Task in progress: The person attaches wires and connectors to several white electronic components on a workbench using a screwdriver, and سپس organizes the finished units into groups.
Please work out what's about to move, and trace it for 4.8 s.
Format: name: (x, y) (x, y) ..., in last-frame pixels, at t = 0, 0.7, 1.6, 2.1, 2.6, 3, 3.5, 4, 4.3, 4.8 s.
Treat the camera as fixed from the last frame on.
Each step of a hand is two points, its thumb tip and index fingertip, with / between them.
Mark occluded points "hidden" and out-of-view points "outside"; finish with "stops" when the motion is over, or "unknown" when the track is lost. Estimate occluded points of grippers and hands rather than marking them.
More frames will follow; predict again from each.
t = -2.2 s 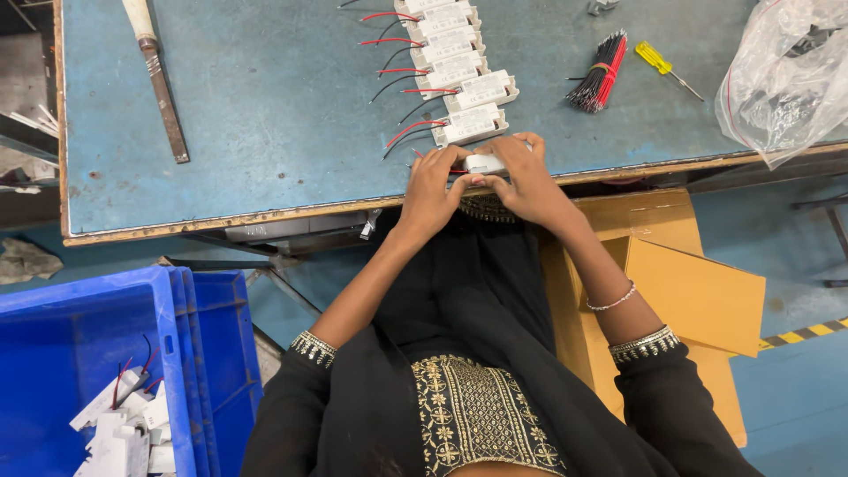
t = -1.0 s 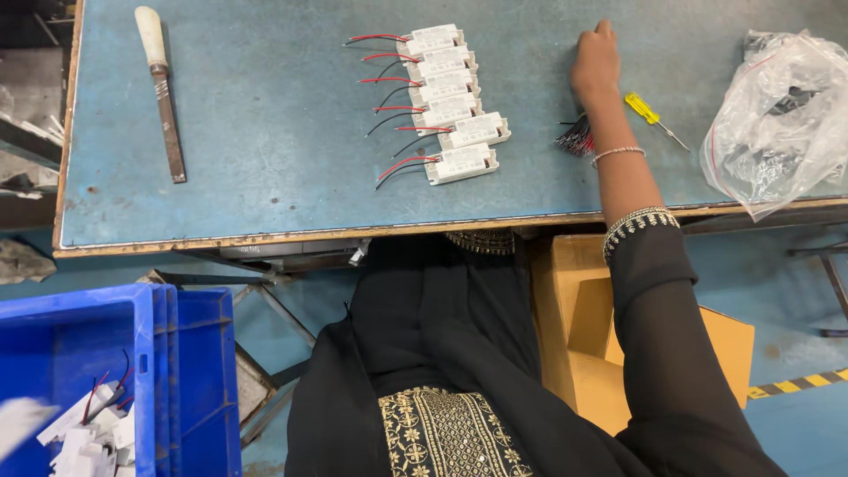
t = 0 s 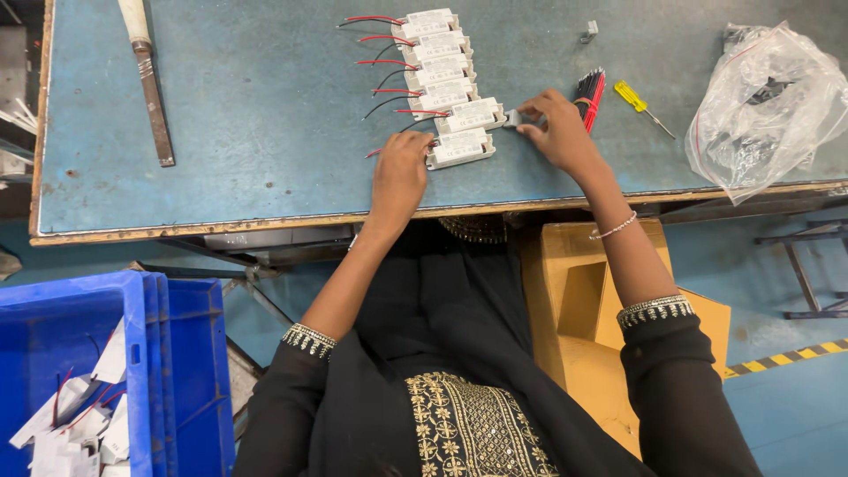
white LED driver with wires: (461, 147) (455, 148) (456, 150) (470, 177) (467, 164) (466, 164) (463, 165) (467, 161) (354, 168) hidden
small grey plastic cap: (513, 119) (438, 139) (434, 148) (450, 172) (443, 165) (441, 166) (436, 166) (441, 160) hidden hidden
small grey plastic cap: (590, 29) (590, 29) (590, 29) (590, 29) (590, 29) (590, 29) (590, 29) (590, 29) (590, 29) (582, 46)
left hand: (425, 151)/(431, 135) (422, 160)/(418, 154) (423, 158)/(419, 154) (447, 172)/(435, 165) (447, 182)/(435, 158) (446, 184)/(432, 165) (445, 178)/(431, 159) (445, 170)/(429, 160) (299, 202)/(300, 190) unknown
right hand: (519, 130)/(519, 109) (442, 156)/(431, 131) (447, 150)/(441, 144) (451, 187)/(448, 159) (443, 183)/(447, 150) (435, 186)/(447, 159) (441, 182)/(444, 158) (438, 176)/(445, 156) (513, 101)/(523, 79) (578, 48)/(570, 38)

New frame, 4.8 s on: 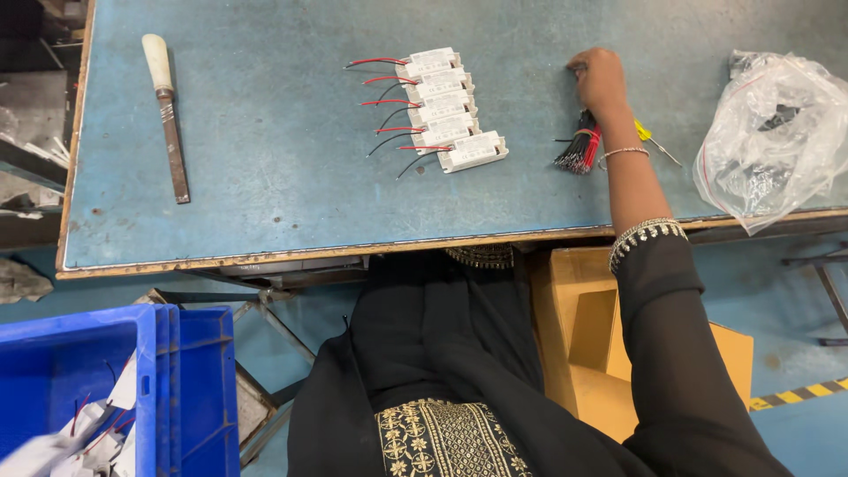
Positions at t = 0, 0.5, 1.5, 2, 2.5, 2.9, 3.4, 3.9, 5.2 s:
white LED driver with wires: (473, 151) (473, 151) (475, 192) (464, 191) (462, 189) (465, 188) (466, 203) (474, 199) hidden
small grey plastic cap: (579, 69) (532, 106) (485, 168) (446, 185) (443, 185) (443, 187) (443, 204) (447, 204) hidden
clear plastic bag of parts: (772, 136) (772, 136) (772, 136) (772, 136) (772, 136) (772, 136) (772, 136) (772, 136) (741, 134)
right hand: (577, 70)/(568, 60) (531, 116)/(526, 101) (483, 178)/(476, 153) (453, 196)/(441, 174) (453, 197)/(443, 178) (454, 197)/(446, 183) (450, 216)/(450, 193) (453, 217)/(452, 198) (729, 107)/(757, 90)

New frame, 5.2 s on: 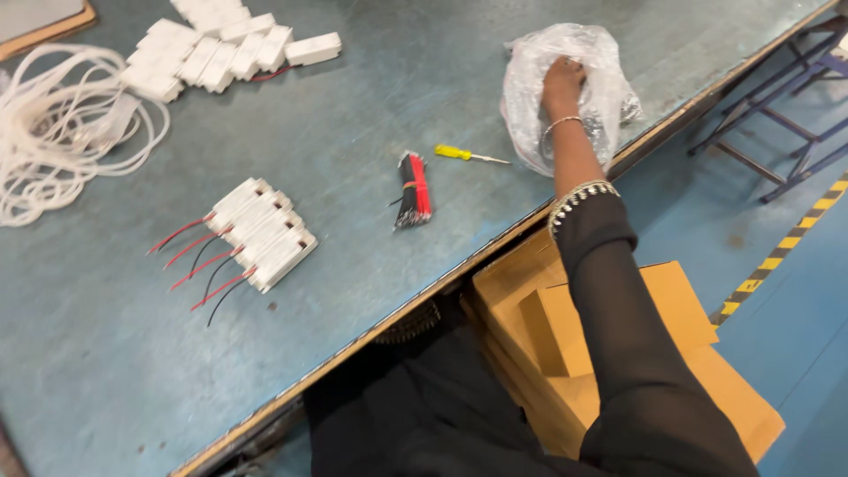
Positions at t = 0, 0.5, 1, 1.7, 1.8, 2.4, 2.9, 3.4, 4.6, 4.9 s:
white LED driver with wires: (282, 258) (282, 258) (282, 258) (282, 258) (282, 258) (330, 235) (356, 301) stops
white LED driver with wires: (268, 238) (268, 238) (268, 238) (268, 238) (268, 238) (317, 215) (345, 280) (336, 280) stops
white LED driver with wires: (256, 220) (256, 220) (256, 220) (256, 220) (256, 220) (301, 199) (331, 259) stops
white LED driver with wires: (238, 204) (238, 204) (238, 204) (238, 204) (238, 204) (288, 184) (319, 238) (312, 237) stops
small grey plastic cap: hidden hidden hidden hidden hidden hidden hidden hidden (383, 234) (354, 276)
handful of grey plastic caps: hidden hidden hidden (561, 92) (595, 96) (386, 153) (377, 164) (365, 159) stops
right hand: (554, 76)/(567, 52) (550, 70)/(559, 70) (544, 93)/(548, 96) (566, 63)/(570, 67) (587, 54)/(594, 62) (386, 157)/(390, 149) (390, 156)/(384, 138) (385, 170)/(388, 156) (395, 242)/(380, 230) (356, 287)/(345, 265)

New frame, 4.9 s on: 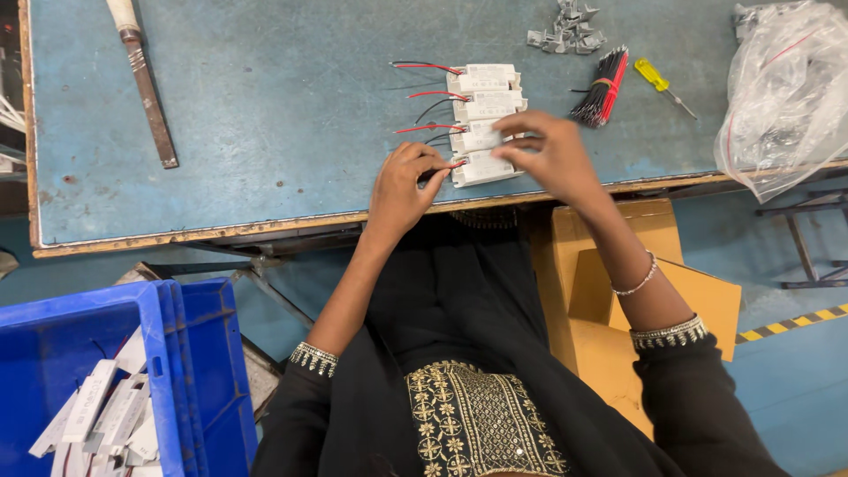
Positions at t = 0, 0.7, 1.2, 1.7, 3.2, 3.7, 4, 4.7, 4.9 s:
white LED driver with wires: (486, 167) (487, 169) (489, 169) (490, 167) (493, 159) (23, 220) hidden hidden hidden
small grey plastic cap: (504, 140) (464, 162) (463, 166) (466, 167) (468, 161) hidden hidden hidden hidden
small grey plastic cap: hidden hidden hidden hidden hidden hidden hidden (556, 46) (573, 96)
left hand: (446, 173)/(446, 166) (449, 171)/(445, 166) (449, 171)/(445, 167) (466, 184)/(457, 164) (455, 177)/(453, 159) (119, 267)/(89, 267) (46, 401)/(27, 410) unknown
right hand: (499, 152)/(500, 125) (467, 172)/(456, 153) (468, 170)/(458, 156) (468, 190)/(465, 160) (470, 182)/(473, 153) (545, 80)/(561, 52) (520, 65)/(536, 41) (550, 49)/(552, 40) (559, 84)/(557, 82)

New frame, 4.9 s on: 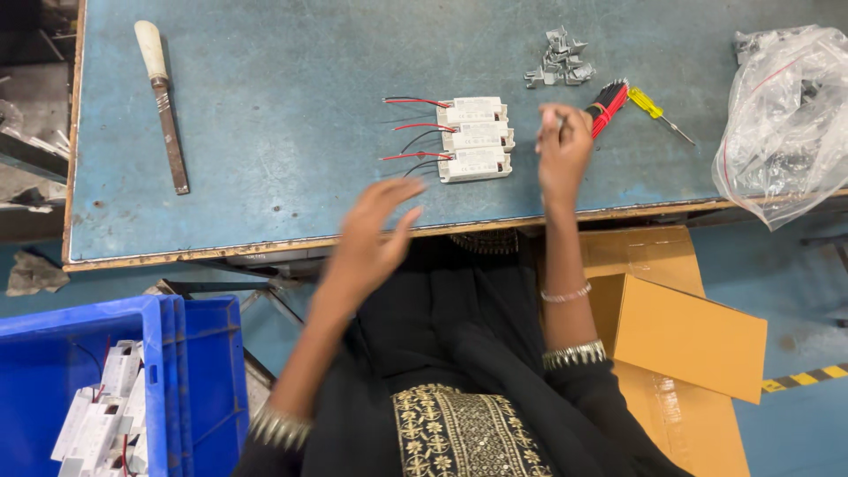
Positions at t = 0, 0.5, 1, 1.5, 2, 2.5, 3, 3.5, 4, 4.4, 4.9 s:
white LED driver with wires: (474, 164) (477, 167) (472, 166) (474, 165) (476, 165) (483, 176) (457, 176) (31, 427) hidden hidden hidden
white LED driver with wires: (477, 136) (477, 136) (477, 136) (477, 136) (477, 136) (477, 136) (477, 136) (477, 136) (477, 136) (478, 141) (470, 161)
small grey plastic cap: (559, 123) (553, 159) (451, 161) (453, 164) (456, 168) (459, 180) (432, 180) hidden hidden hidden hidden
small grey plastic cap: hidden hidden hidden hidden hidden hidden hidden (534, 81) (521, 93) (500, 124) (487, 144)
left hand: (404, 216)/(405, 191) (436, 176)/(435, 172) (437, 176)/(435, 171) (438, 175)/(436, 171) (444, 171)/(438, 160) (459, 192)/(449, 178) (428, 191)/(418, 179) (60, 349)/(55, 354) (140, 286)/(141, 268) (453, 142)/(458, 125) (431, 171)/(430, 165)
right hand: (546, 113)/(544, 111) (538, 166)/(551, 148) (449, 173)/(438, 149) (460, 168)/(448, 156) (459, 168)/(450, 156) (463, 195)/(464, 169) (467, 182)/(474, 154) (539, 92)/(528, 74) (517, 101)/(513, 84) (495, 123)/(486, 116) (481, 158)/(477, 135)

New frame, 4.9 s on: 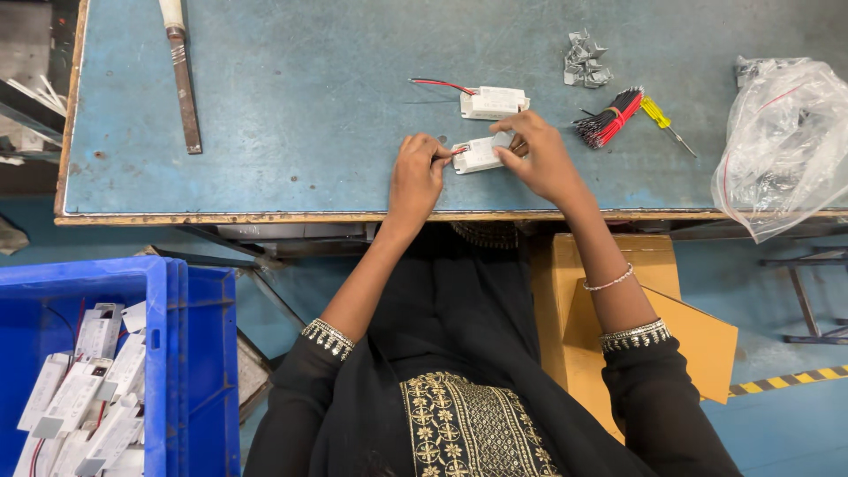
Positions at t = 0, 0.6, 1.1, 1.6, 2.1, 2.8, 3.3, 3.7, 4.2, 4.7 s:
white LED driver with wires: (485, 154) (485, 155) (487, 156) (499, 163) (501, 165) (14, 400) hidden hidden hidden hidden
white LED driver with wires: (494, 102) (494, 102) (494, 102) (494, 102) (494, 102) (494, 102) (494, 102) (499, 110) (479, 183) (480, 186)
small grey plastic cap: (504, 138) (467, 150) (466, 156) (475, 164) (476, 163) hidden hidden hidden hidden hidden
small grey plastic cap: hidden hidden hidden hidden hidden hidden (577, 82) (595, 91) (468, 148) (461, 173)
left hand: (444, 160)/(445, 154) (447, 160)/(446, 156) (449, 160)/(447, 155) (476, 178)/(465, 160) (473, 172)/(460, 163) (67, 340)/(55, 324) (133, 236)/(136, 218) (465, 98)/(466, 91) (439, 173)/(439, 172) (440, 178)/(440, 174)
right hand: (496, 152)/(495, 128) (469, 156)/(459, 141) (471, 157)/(464, 144) (472, 179)/(476, 152) (465, 179)/(478, 159) (570, 89)/(556, 73) (568, 86)/(578, 73) (587, 96)/(593, 79) (475, 163)/(461, 133) (463, 185)/(459, 160)

